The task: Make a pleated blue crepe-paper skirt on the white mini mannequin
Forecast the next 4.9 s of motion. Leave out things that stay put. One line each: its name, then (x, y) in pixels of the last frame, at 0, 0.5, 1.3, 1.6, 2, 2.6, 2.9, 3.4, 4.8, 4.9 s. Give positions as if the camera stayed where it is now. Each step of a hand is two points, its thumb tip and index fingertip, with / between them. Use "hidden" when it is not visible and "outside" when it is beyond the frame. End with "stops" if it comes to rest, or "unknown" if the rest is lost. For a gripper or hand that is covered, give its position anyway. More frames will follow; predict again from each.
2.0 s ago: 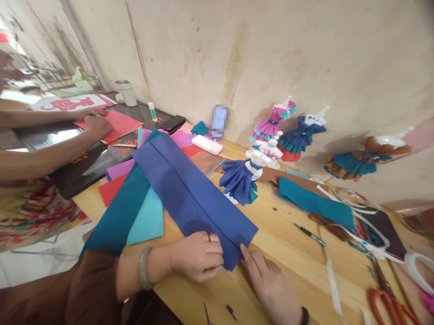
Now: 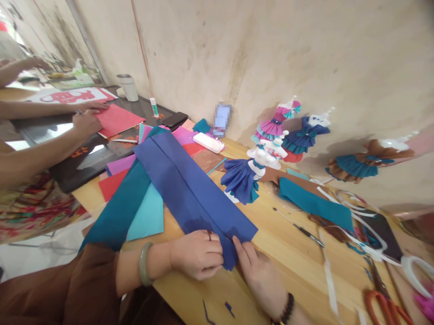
long dark blue crepe-paper sheet: (189, 190) (189, 191) (189, 191) (189, 192) (196, 195) (197, 199) (197, 198) (198, 201) stops
small black thread snips: (233, 242) (230, 238) (227, 236) (229, 235) (238, 235) (237, 232) (236, 231) stops
left hand: (221, 265)/(214, 267) (222, 265)/(213, 267) (221, 267)/(213, 268) (221, 274)/(220, 266) (201, 240)/(212, 238) (202, 241)/(211, 239) stops
right hand: (250, 256)/(234, 238) (246, 252)/(231, 236) (242, 249)/(227, 233) (248, 248)/(230, 231) (249, 241)/(239, 229) (255, 244)/(237, 228) (252, 241)/(235, 226) (253, 244)/(234, 226) (245, 240)/(234, 226) (243, 238)/(233, 226)

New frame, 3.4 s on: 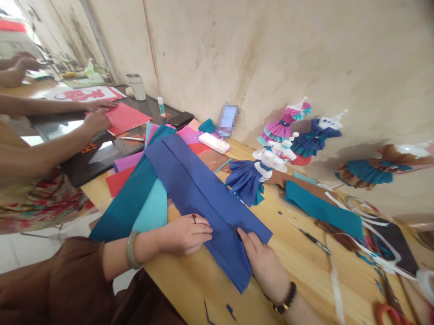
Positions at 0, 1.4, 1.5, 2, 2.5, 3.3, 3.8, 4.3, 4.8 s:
small black thread snips: (239, 234) (237, 233) (236, 233) (236, 234) (235, 234) (233, 232) (230, 229) (227, 224) (227, 225)
right hand: (256, 246)/(237, 227) (249, 242)/(237, 228) (246, 240)/(236, 227) (244, 242)/(237, 229) (243, 241)/(235, 228) (243, 239)/(233, 226) (245, 238)/(229, 223) (244, 234)/(228, 221) (242, 234)/(226, 222)

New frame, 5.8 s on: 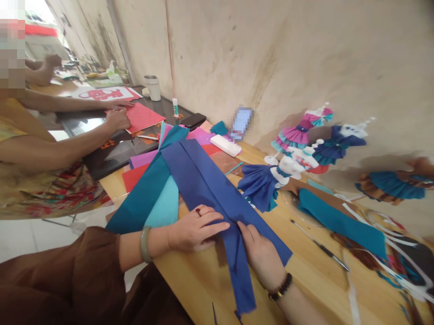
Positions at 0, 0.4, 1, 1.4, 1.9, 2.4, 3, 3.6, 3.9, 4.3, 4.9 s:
long dark blue crepe-paper sheet: (218, 212) (225, 220) (225, 219) (225, 219) (225, 220) (225, 221) (225, 222) (225, 223) stops
small black thread snips: (238, 227) (244, 235) (239, 233) (239, 233) (244, 239) (237, 232) (236, 232) (234, 229) (234, 228) (232, 227) (231, 225)
left hand: (214, 238)/(227, 226) (213, 239)/(222, 238) (213, 240)/(222, 240) (213, 240)/(223, 242) (214, 241)/(224, 242) (213, 242)/(223, 242) (213, 243)/(224, 245) stops
right hand: (253, 237)/(238, 223) (247, 242)/(245, 231) (244, 239)/(242, 228) (244, 239)/(242, 227) (249, 247)/(247, 235) (241, 238)/(239, 227) (243, 238)/(238, 228) (242, 236)/(236, 225) (243, 235)/(236, 224) (243, 235)/(233, 223) (242, 233)/(231, 221)

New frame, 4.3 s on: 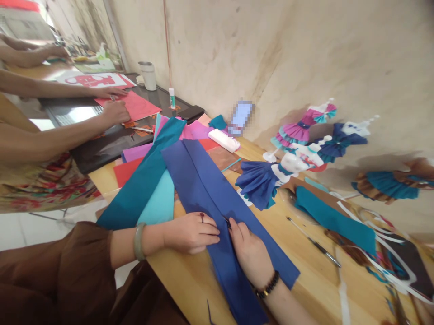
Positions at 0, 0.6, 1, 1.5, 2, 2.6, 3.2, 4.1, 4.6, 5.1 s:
long dark blue crepe-paper sheet: (222, 221) (222, 223) (222, 222) (223, 223) (238, 236) stops
small black thread snips: (229, 224) (227, 222) (226, 220) (225, 220) (239, 233) (240, 234) (240, 234) (239, 234) (238, 231) (237, 232)
left hand: (208, 243)/(218, 247) (208, 242)/(219, 245) (209, 243)/(220, 246) (208, 245)/(220, 248) (209, 240)/(223, 237) (209, 242)/(219, 243) (209, 245)/(218, 247) stops
right hand: (239, 232)/(230, 219) (238, 230)/(228, 217) (238, 229)/(227, 217) (234, 227)/(226, 215) (258, 249)/(240, 232) (259, 250)/(242, 232) (258, 250)/(241, 231) (258, 249)/(241, 232) (256, 246)/(239, 230) (255, 246)/(239, 230)

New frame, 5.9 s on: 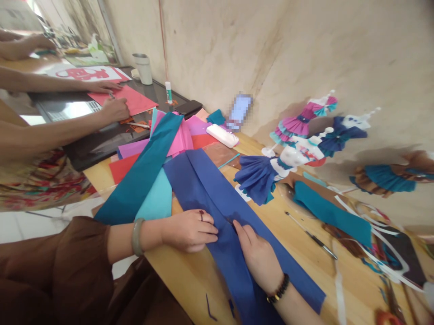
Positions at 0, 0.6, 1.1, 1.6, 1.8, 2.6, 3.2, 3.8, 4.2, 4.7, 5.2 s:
long dark blue crepe-paper sheet: (236, 234) (236, 234) (237, 235) (237, 235) (237, 235) (243, 243) (243, 242) (243, 244) (243, 243) (247, 250) (248, 251)
left hand: (207, 241)/(217, 245) (206, 242)/(215, 246) (207, 242)/(214, 247) (207, 242)/(216, 245) (207, 241)/(219, 244) (209, 235)/(215, 236) (208, 236)/(214, 238) (206, 238)/(214, 240) (206, 238)/(214, 240) (202, 230)/(213, 228) (206, 233)/(212, 233)
right hand: (250, 237)/(234, 221) (249, 237)/(233, 222) (247, 235)/(232, 220) (245, 233)/(230, 218) (247, 233)/(231, 219) (250, 235)/(236, 221) (248, 236)/(233, 222) (245, 232)/(231, 217) (244, 232)/(230, 218) stops

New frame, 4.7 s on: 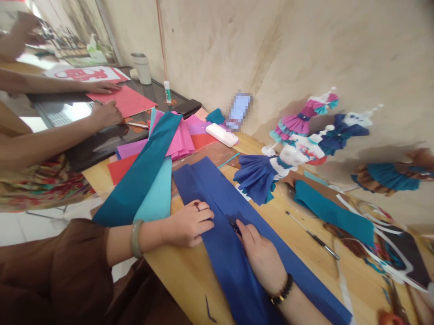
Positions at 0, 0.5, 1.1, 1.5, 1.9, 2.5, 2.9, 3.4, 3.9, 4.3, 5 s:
long dark blue crepe-paper sheet: (248, 251) (248, 252) (247, 252) (247, 252) (247, 252) (246, 252) (246, 251) (245, 250) (252, 255) (251, 257) (252, 259)
small black thread snips: (235, 226) (231, 225) (228, 223) (227, 219) (225, 216) (223, 215) (223, 215) (221, 214) (234, 223) (231, 222) (231, 222)
left hand: (202, 231)/(213, 229) (205, 234)/(212, 234) (204, 234)/(210, 236) (205, 235)/(211, 236) (205, 236)/(211, 236) (205, 236)/(211, 236) (204, 237)/(210, 238) (206, 237)/(212, 237) (201, 229)/(209, 227) (207, 230)/(215, 229) (207, 233)/(214, 233)
right hand: (241, 234)/(237, 222) (241, 231)/(232, 219) (242, 230)/(230, 217) (244, 230)/(229, 217) (242, 227)/(227, 214) (238, 225)/(224, 213) (238, 225)/(224, 212) (237, 224)/(223, 212) (237, 230)/(236, 219) (235, 228)/(234, 217) (233, 228)/(232, 217)

